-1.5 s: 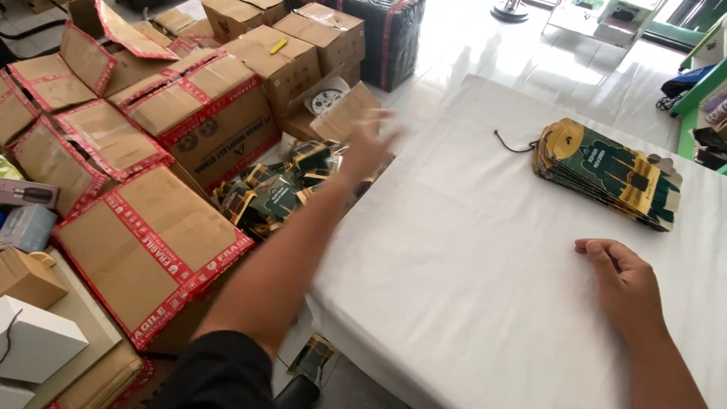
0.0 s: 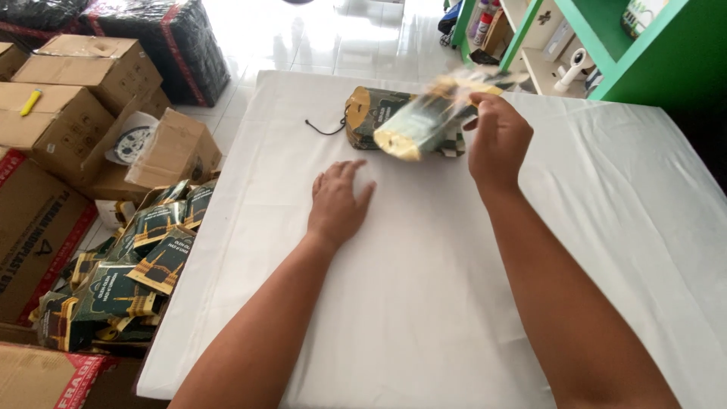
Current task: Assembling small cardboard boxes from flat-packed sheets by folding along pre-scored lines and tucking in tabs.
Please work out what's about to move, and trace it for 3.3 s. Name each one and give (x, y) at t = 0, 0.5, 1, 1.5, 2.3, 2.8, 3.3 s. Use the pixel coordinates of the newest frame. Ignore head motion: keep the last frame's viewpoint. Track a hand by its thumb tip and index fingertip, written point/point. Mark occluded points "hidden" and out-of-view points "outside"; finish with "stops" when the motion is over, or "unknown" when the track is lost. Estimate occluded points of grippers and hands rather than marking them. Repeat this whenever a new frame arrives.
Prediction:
green and gold cardboard gift box: (437, 114) (416, 180) (425, 182) (418, 193) stops
left hand: (373, 182)/(365, 162) (389, 172)/(393, 174) (401, 193)/(393, 177) (436, 250)/(394, 151) (405, 220)/(407, 181) (375, 191)/(393, 183) (404, 217)/(413, 196)
right hand: (486, 107)/(465, 97) (438, 181)/(445, 170) (460, 186)/(442, 181) (427, 207)/(422, 154) (428, 208)/(436, 184) (458, 198)/(445, 189) (426, 228)/(447, 200)

